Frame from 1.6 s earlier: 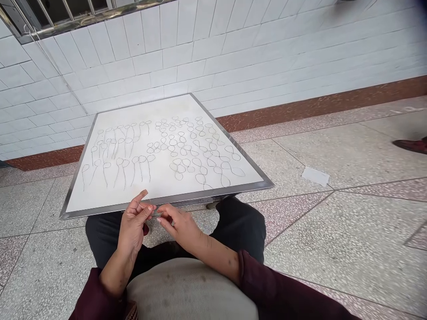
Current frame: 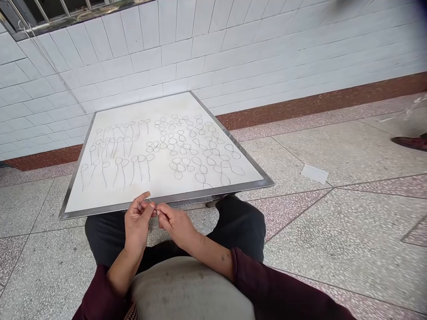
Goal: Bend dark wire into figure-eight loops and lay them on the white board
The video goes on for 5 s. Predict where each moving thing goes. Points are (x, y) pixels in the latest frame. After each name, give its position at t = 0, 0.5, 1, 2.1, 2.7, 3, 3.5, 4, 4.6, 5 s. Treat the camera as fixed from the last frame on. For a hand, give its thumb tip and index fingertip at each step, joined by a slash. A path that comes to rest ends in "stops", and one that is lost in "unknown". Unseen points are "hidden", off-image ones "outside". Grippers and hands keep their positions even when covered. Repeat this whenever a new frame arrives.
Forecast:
dark wire loop with twisted stem: (154, 209) (155, 208) (155, 210) (153, 212) (152, 214) (151, 214) (152, 210) (152, 208) (151, 205) (143, 200)
right hand: (158, 212)/(155, 217) (159, 212)/(155, 219) (158, 212)/(156, 219) (155, 214)/(155, 219) (157, 221)/(157, 228) (158, 221)/(158, 229) (158, 219)/(157, 224) (158, 220)/(154, 222) stops

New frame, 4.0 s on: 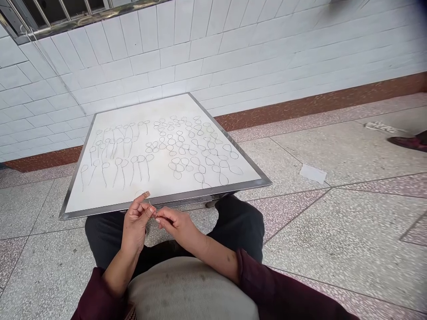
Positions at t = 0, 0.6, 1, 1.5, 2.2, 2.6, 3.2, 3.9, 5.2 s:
dark wire loop with twisted stem: (152, 207) (150, 204) (143, 200) (141, 200) (142, 197) (141, 196) (144, 198) (141, 194) (134, 198)
left hand: (154, 206)/(148, 193) (155, 206)/(150, 195) (153, 207)/(149, 193) (151, 207)/(145, 193) (152, 205)/(146, 192) (151, 205)/(148, 192) (150, 205)/(146, 192) (148, 205)/(146, 196) (139, 201)/(136, 197)
right hand: (157, 219)/(154, 221) (158, 218)/(156, 221) (160, 217)/(155, 220) (158, 220)/(157, 224) (158, 218)/(154, 220) (158, 218)/(153, 217) (159, 219)/(156, 220) (161, 219)/(154, 220) (157, 237)/(158, 241)

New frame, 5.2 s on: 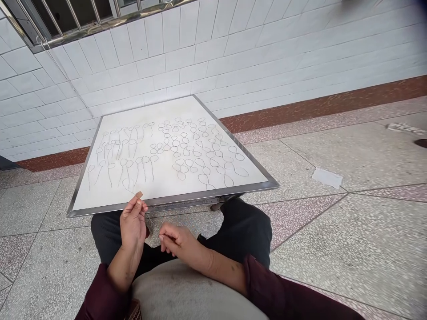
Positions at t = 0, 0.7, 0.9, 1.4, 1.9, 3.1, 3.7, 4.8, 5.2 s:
dark wire loop with twisted stem: (139, 197) (168, 208) (170, 205) (166, 200) (159, 196) (112, 179) (115, 179) (115, 175) (115, 175)
left hand: (144, 200)/(141, 196) (170, 214)/(170, 213) (174, 219)/(175, 218) (167, 218)/(169, 220) (160, 211)/(160, 207) (111, 193)/(107, 186) (111, 191)/(108, 185) (143, 217)/(146, 210) (146, 212)/(146, 207)
right hand: (161, 236)/(162, 241) (165, 204)/(166, 204) (167, 198)/(170, 199) (164, 190)/(167, 192) (157, 184)/(159, 186) (154, 195)/(152, 199) (154, 195)/(152, 199) (180, 187)/(176, 186) (218, 180)/(215, 181)

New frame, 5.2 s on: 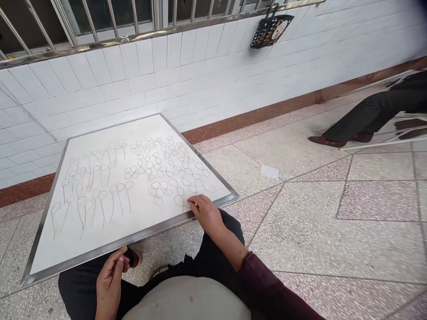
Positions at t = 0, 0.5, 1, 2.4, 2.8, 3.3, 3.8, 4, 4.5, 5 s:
dark figure-eight wire loop: hidden (137, 172) (132, 173) (121, 238) (119, 239) (122, 241) (128, 252) (129, 252) (125, 245) (126, 242)
left hand: (124, 258)/(124, 248) (121, 248)/(124, 242) (105, 245)/(112, 241) (116, 246)/(111, 226) (113, 248)/(110, 229) (119, 248)/(114, 228) (130, 256)/(126, 231) (129, 255)/(125, 229) (123, 249)/(117, 229) (124, 249)/(119, 229)
right hand: (191, 202)/(188, 203) (140, 181)/(139, 184) (130, 175)/(132, 174) (128, 241)/(127, 239) (126, 248)/(127, 242) (125, 249)/(129, 251) (133, 249)/(130, 243) (131, 248)/(133, 252) (131, 242)/(132, 243) (135, 244)/(135, 247)

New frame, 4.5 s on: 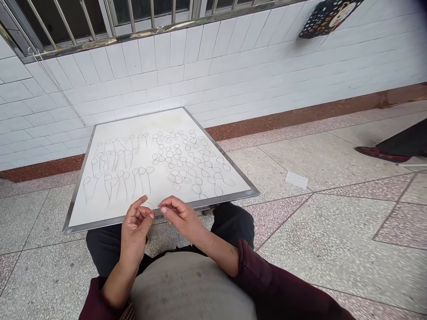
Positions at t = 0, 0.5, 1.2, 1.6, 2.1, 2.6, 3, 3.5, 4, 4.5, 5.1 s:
dark figure-eight wire loop: (156, 208) (157, 207) (158, 205) (154, 204) (141, 202) (132, 203) (137, 201) (137, 203) (136, 200) (142, 199) (143, 202)
left hand: (153, 212)/(147, 197) (154, 212)/(148, 198) (160, 213)/(150, 197) (157, 212)/(148, 197) (145, 207)/(133, 195) (133, 205)/(122, 193) (140, 205)/(130, 193) (141, 205)/(131, 194) (138, 202)/(130, 192) (146, 203)/(135, 191) (148, 204)/(138, 193)
right hand: (161, 208)/(160, 210) (162, 211)/(162, 214) (163, 213)/(165, 214) (165, 211)/(162, 213) (163, 208)/(161, 206) (164, 216)/(162, 218) (165, 212)/(165, 203) (157, 222)/(153, 222) (158, 224)/(151, 226) (152, 220)/(154, 214) (155, 214)/(154, 218)

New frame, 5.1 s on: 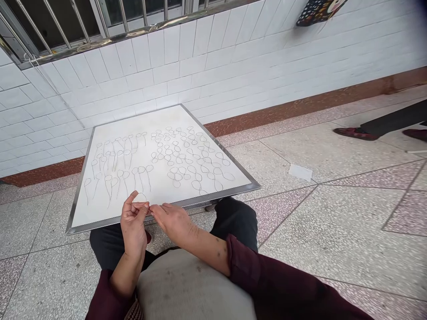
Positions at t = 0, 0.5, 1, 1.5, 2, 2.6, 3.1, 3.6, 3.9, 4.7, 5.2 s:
dark figure-eight wire loop: (141, 200) (145, 200) (149, 204) (149, 206) (151, 207) (151, 205) (152, 205) (151, 206) (148, 209) (152, 219) (156, 211)
left hand: (146, 202)/(136, 192) (150, 203)/(141, 193) (151, 204)/(147, 195) (151, 206)/(146, 194) (153, 205)/(149, 195) (153, 204)/(146, 193) (154, 204)/(148, 193) (153, 205)/(148, 195) (146, 203)/(140, 193) (152, 208)/(147, 188) (155, 205)/(148, 192)
right hand: (154, 212)/(153, 216) (153, 213)/(155, 211) (157, 213)/(155, 213) (157, 216)/(156, 212) (158, 214)/(157, 213) (159, 211)/(157, 211) (159, 212)/(156, 210) (160, 212)/(153, 210) (161, 215)/(155, 215) (155, 224)/(156, 230) (162, 218)/(161, 221)

